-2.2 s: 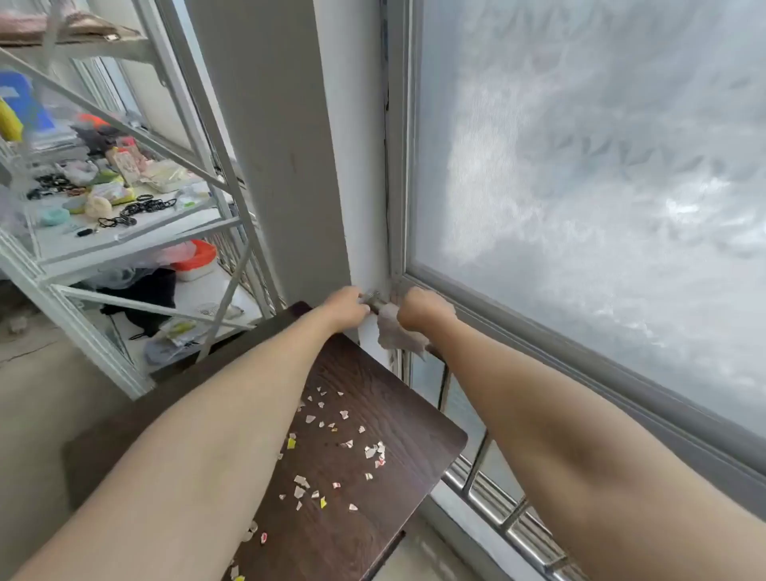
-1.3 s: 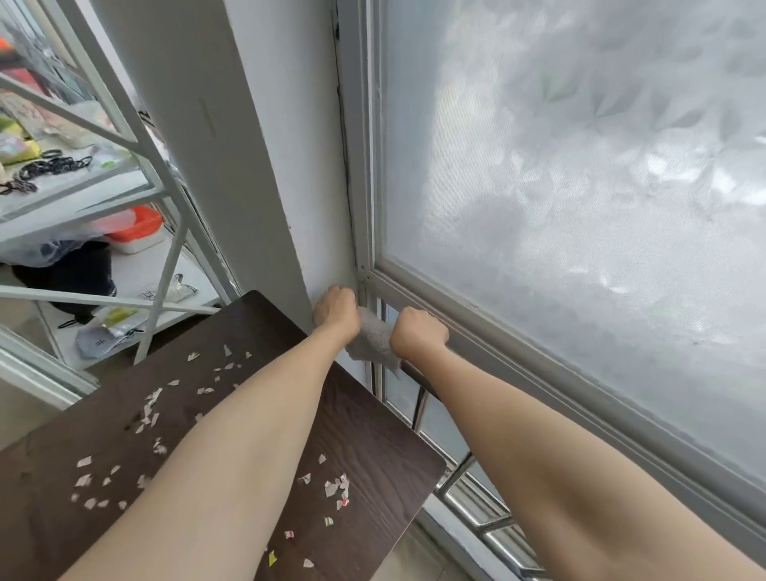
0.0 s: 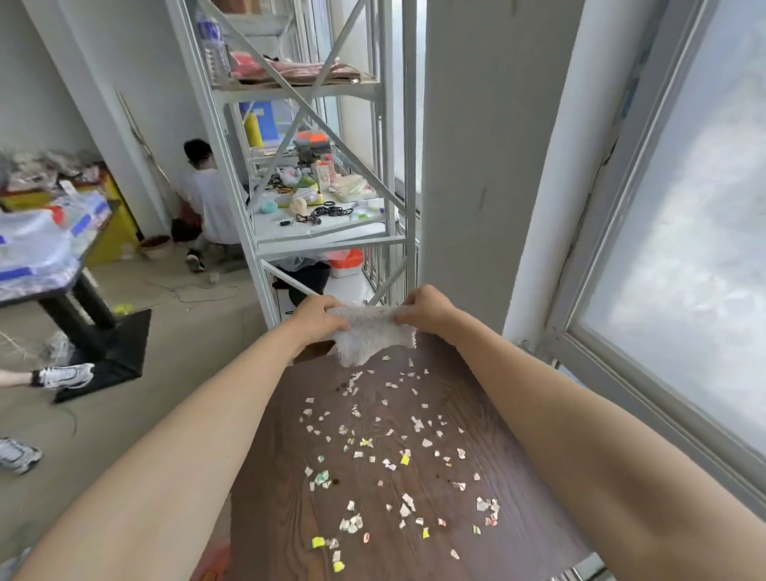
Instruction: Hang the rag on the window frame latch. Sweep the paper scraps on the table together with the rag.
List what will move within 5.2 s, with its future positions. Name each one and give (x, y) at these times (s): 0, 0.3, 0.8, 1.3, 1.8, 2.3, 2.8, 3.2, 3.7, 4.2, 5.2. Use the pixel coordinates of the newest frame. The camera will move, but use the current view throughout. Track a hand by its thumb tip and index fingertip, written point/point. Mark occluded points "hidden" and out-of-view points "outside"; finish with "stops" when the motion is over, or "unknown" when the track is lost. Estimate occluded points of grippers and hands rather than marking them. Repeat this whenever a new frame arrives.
light gray rag: (372, 332) (359, 327) (357, 322) (357, 315) (381, 326) (416, 367) (438, 351) (416, 361) (371, 380) (377, 349) (344, 362)
paper scraps: (389, 455) (389, 455) (389, 455) (389, 455) (389, 455) (389, 455) (389, 455) (383, 452) (372, 450) (371, 452) (355, 461)
left hand: (351, 325)/(345, 317) (331, 309)/(329, 297) (341, 336)/(343, 294) (337, 328)/(338, 329) (383, 360)/(381, 325) (368, 382)/(366, 369) (299, 410)/(296, 393) (277, 431)/(275, 416) (281, 429)/(281, 414) stops
right hand: (397, 317)/(406, 321) (384, 304)/(386, 305) (385, 321)/(373, 300) (381, 309)/(392, 303) (372, 321)/(374, 329) (419, 361)/(416, 364) (449, 360)/(448, 346) (428, 374)/(427, 363) (389, 383)/(385, 384) (390, 357)/(389, 353) (357, 366)/(353, 365)

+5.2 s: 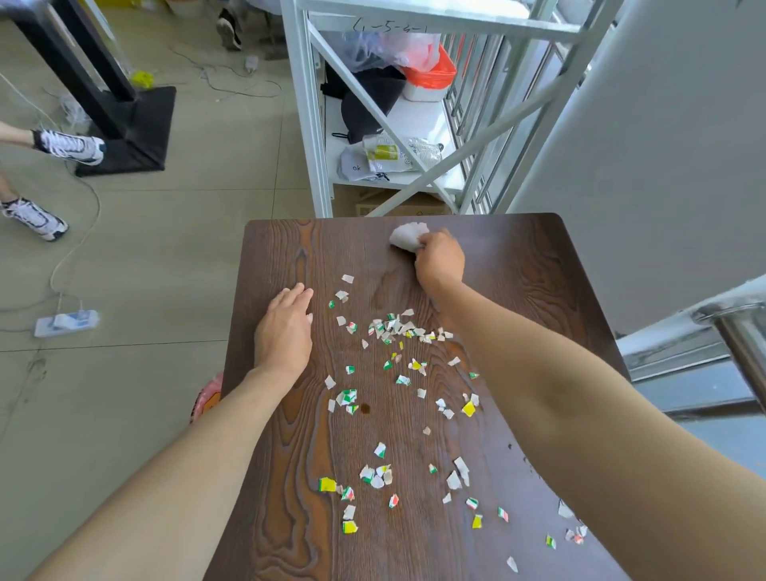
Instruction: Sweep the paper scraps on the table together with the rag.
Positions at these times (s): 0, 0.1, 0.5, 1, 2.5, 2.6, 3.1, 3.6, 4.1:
light gray rag: (409, 237) (398, 244) (356, 333) (386, 241) (440, 313) (419, 323) (468, 326) (510, 360) (418, 383)
paper scraps: (397, 389) (396, 390) (394, 406) (386, 398) (398, 405) (398, 405) (401, 424) (398, 421) (388, 421)
left hand: (304, 310)/(304, 284) (303, 310)/(304, 284) (302, 312)/(304, 285) (277, 343)/(277, 317) (289, 358)/(301, 328) (290, 359)/(300, 328) (290, 361)/(300, 333) (296, 364)/(311, 335) (294, 368)/(311, 335)
right hand: (428, 249)/(420, 244) (421, 259)/(406, 250) (384, 323)/(363, 319) (405, 254)/(401, 245) (464, 340)/(452, 313) (447, 348)/(431, 322) (497, 332)/(481, 318) (524, 393)/(524, 364) (444, 401)/(432, 379)

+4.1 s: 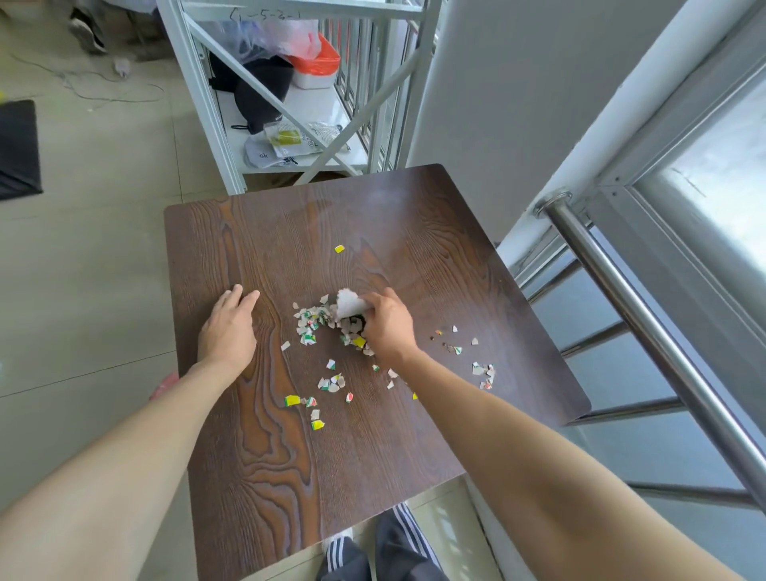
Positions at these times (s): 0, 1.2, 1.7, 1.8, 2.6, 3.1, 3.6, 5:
light gray rag: (351, 305) (379, 239) (320, 284) (321, 301) (475, 302) (412, 331) (425, 326) (411, 373)
left hand: (241, 320)/(250, 290) (246, 327)/(252, 303) (245, 326)/(251, 300) (244, 326)/(250, 299) (263, 362)/(267, 333) (253, 371)/(264, 335) (247, 376)/(266, 334) (236, 406)/(251, 369)
right hand: (374, 313)/(362, 301) (397, 256)/(394, 252) (349, 282)/(326, 273) (348, 295)/(326, 289) (496, 314)/(490, 298) (427, 360)/(423, 332) (440, 335)/(433, 325) (431, 384)/(425, 363)

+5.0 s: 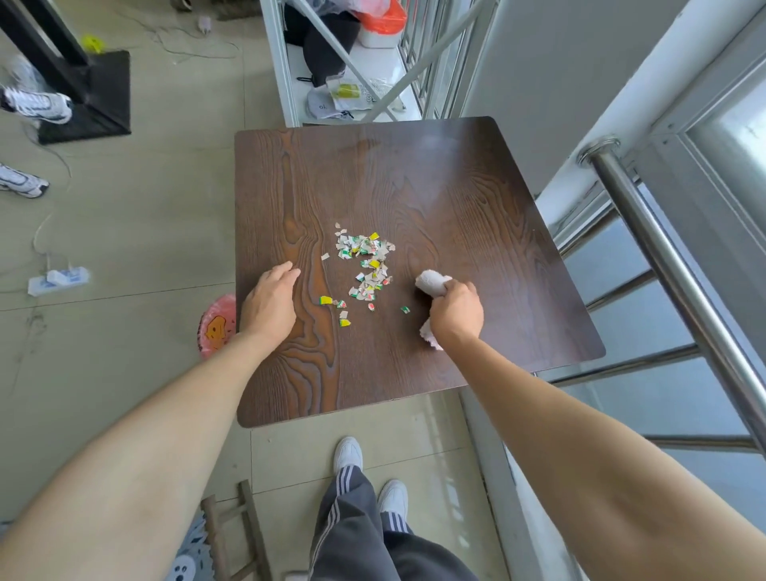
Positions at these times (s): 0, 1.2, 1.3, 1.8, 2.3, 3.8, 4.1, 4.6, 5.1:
light gray rag: (432, 291) (369, 303) (361, 299) (330, 245) (394, 219) (266, 210) (301, 197) (277, 222) (299, 189)
paper scraps: (364, 264) (343, 250) (343, 250) (334, 229) (332, 227) (285, 243) (285, 241) (268, 246) (264, 249)
left hand: (279, 294)/(294, 268) (278, 300)/(285, 274) (277, 299)/(283, 273) (279, 296)/(279, 271) (282, 294)/(281, 268) (289, 291)/(283, 269) (285, 293)/(281, 265) (279, 312)/(276, 288) (279, 314)/(276, 288)
right hand: (450, 301)/(447, 286) (375, 315)/(388, 302) (364, 309)/(381, 301) (330, 253)/(350, 251) (398, 226)/(409, 224) (291, 210)/(272, 204) (321, 201)/(310, 191) (294, 232)/(292, 217) (313, 197)/(314, 186)

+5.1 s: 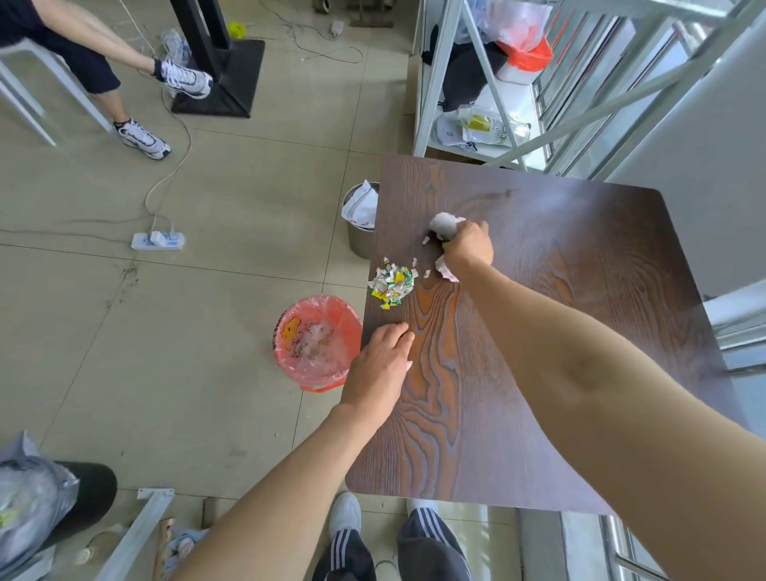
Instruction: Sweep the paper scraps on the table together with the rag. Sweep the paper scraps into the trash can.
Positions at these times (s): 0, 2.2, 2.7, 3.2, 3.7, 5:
light gray rag: (445, 232) (318, 248) (316, 264) (329, 240) (394, 247) (333, 267)
paper scraps: (391, 284) (302, 341) stops
right hand: (461, 245)/(461, 232) (338, 258)/(334, 248) (324, 255)/(335, 257) (341, 238)/(343, 250) (404, 231)/(402, 229) (348, 251)/(346, 265)

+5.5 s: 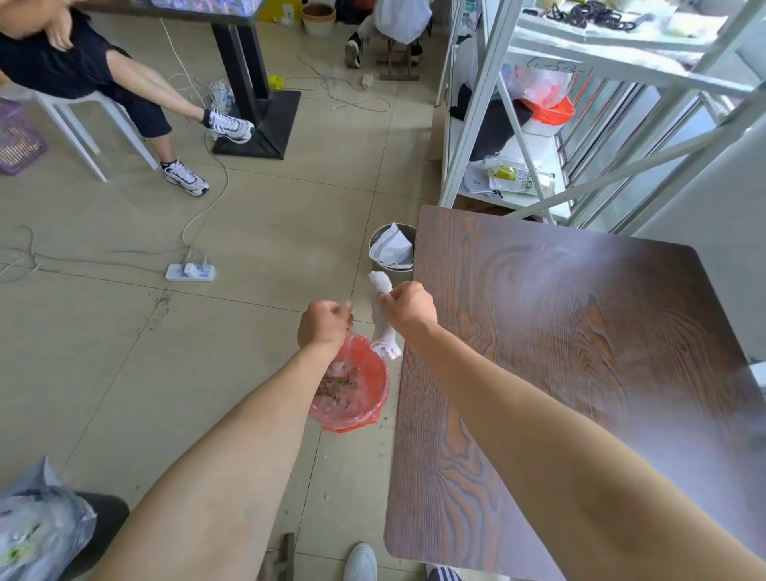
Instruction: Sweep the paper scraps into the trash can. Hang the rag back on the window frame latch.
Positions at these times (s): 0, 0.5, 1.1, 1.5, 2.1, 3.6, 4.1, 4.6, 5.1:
light gray rag: (382, 315) (393, 301) (664, 320) outside outside outside outside outside outside
left hand: (350, 305)/(353, 323) (387, 298)/(396, 292) (640, 346)/(674, 348) outside outside outside outside outside outside
right hand: (383, 295)/(387, 305) (404, 302)/(394, 303) (690, 336)/(665, 330) outside outside outside outside outside outside

